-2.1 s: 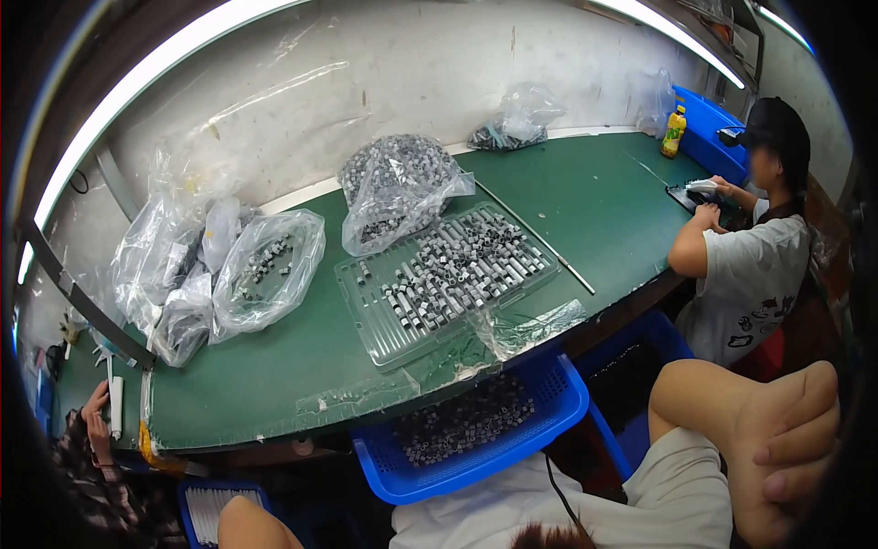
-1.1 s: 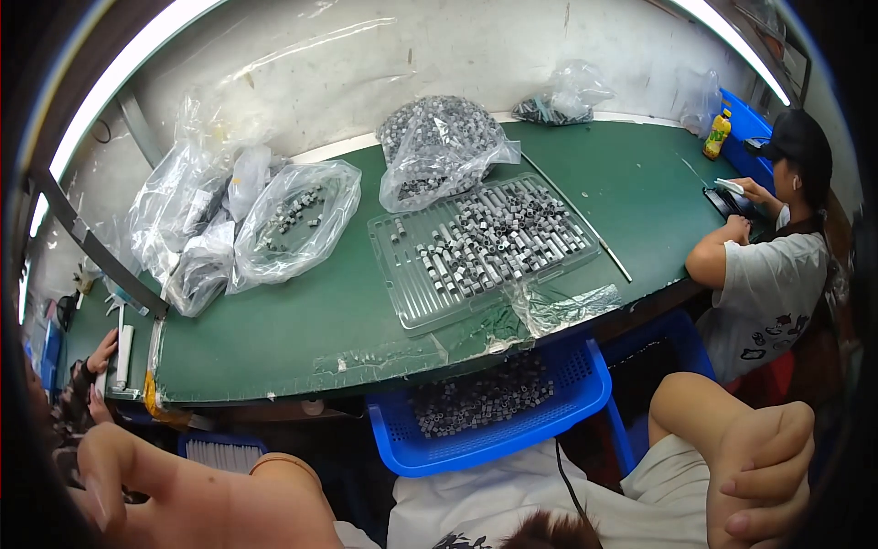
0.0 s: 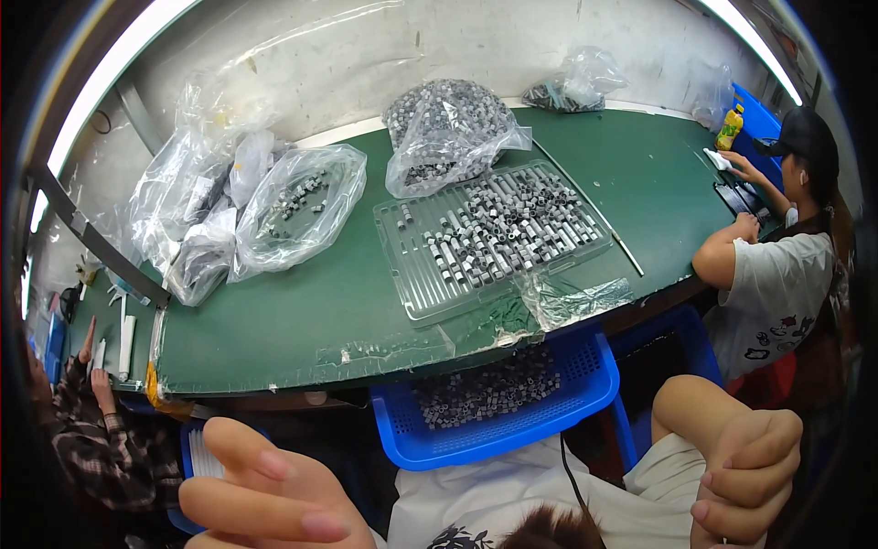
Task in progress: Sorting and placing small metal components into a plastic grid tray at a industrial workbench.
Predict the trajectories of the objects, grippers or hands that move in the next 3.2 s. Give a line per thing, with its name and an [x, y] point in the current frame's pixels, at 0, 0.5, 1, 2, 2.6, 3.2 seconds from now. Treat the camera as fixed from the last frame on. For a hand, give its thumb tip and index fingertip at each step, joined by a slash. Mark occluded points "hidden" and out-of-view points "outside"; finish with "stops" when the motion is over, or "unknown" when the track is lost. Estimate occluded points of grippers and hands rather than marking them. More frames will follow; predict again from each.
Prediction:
left hand: outside/[377, 540] [336, 429]/[322, 414] [367, 397]/[334, 384] [373, 405]/[348, 394] [373, 407]/[352, 400] [371, 407]/[342, 394]
right hand: [698, 492]/[707, 460] [625, 321]/[621, 311] [553, 277]/[547, 277] stops

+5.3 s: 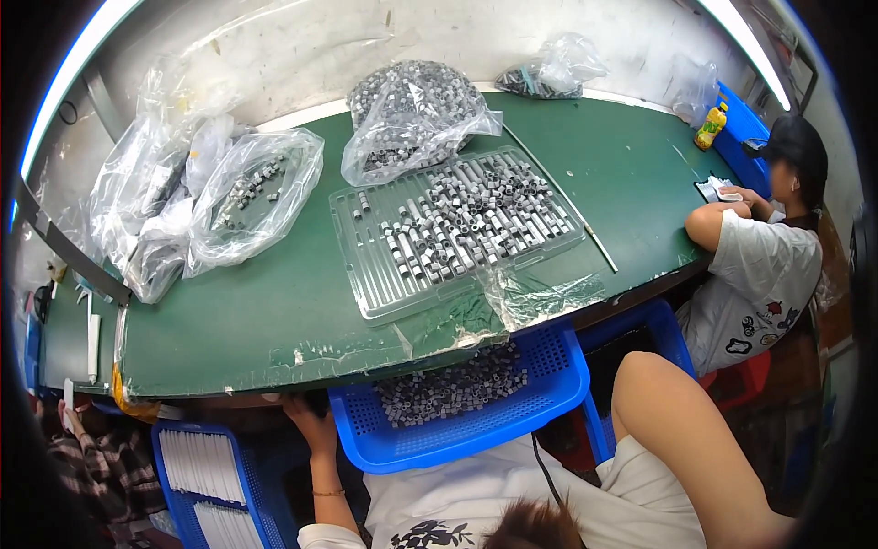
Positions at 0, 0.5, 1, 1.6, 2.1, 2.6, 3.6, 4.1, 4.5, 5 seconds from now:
pile of small gray metal sleeves: [475, 220] [475, 220] [475, 220] [467, 218] [469, 219] [461, 224] [454, 221] [455, 217] [458, 214] [458, 223]
left hand: [327, 405]/[299, 389] [307, 421]/[296, 407] outside [452, 276]/[459, 214] [443, 237]/[448, 214] [423, 224]/[431, 215] [406, 231]/[416, 208] [385, 215]/[393, 196] [381, 208]/[390, 188] [385, 203]/[385, 188]

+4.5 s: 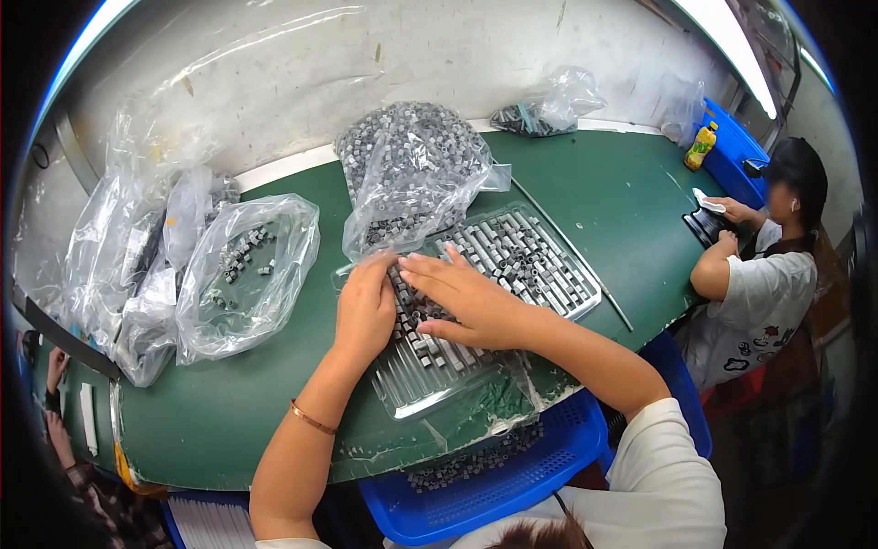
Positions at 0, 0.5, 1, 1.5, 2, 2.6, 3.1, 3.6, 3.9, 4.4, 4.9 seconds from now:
left hand: [386, 283]/[393, 260] [389, 278]/[387, 258] [390, 278]/[388, 255] [384, 275]/[389, 262] [407, 286]/[413, 270] [421, 301]/[434, 289] [408, 297]/[419, 289] [413, 307]/[427, 301] [389, 289]/[398, 281] [372, 279]/[387, 270] [376, 294]/[384, 282]
right hand: [427, 329]/[411, 272] [505, 292]/[515, 245] [475, 316]/[491, 270] [404, 352]/[405, 307] [476, 332]/[487, 288] [413, 381]/[419, 328] [440, 374]/[449, 326] [432, 396]/[430, 347] [408, 407]/[412, 356] [397, 428]/[384, 375] [463, 405]/[461, 344]

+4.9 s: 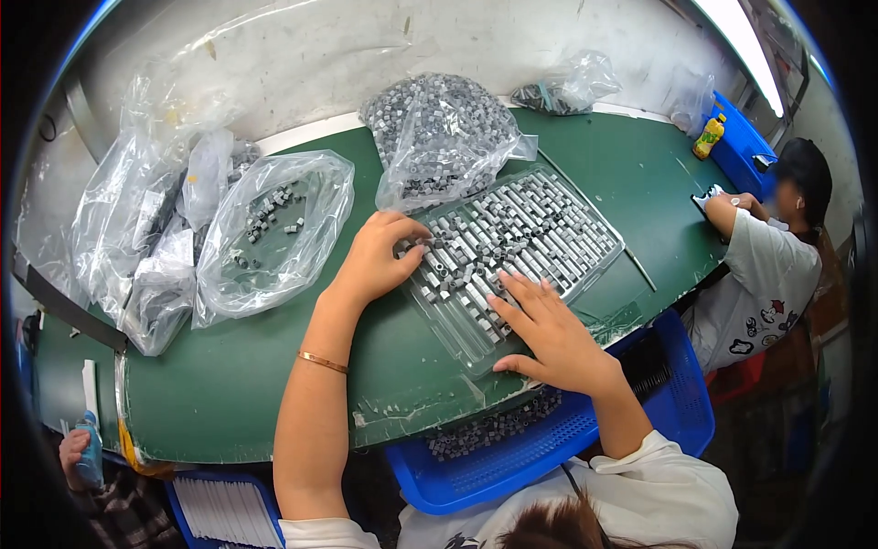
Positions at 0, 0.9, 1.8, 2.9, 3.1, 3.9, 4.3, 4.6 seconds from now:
left hand: [411, 250]/[420, 238] [443, 261]/[450, 242] [448, 264]/[460, 256] [441, 266]/[435, 267] [435, 259]/[427, 260] [386, 267]/[380, 262] [390, 278]/[386, 272] [394, 251]/[397, 245]
right hand: [498, 359]/[498, 297] [452, 372]/[437, 317] [458, 346]/[453, 296] [456, 341]/[457, 297] [448, 361]/[444, 316] [434, 379]/[429, 310] [464, 402]/[453, 338] [451, 344]/[449, 285]

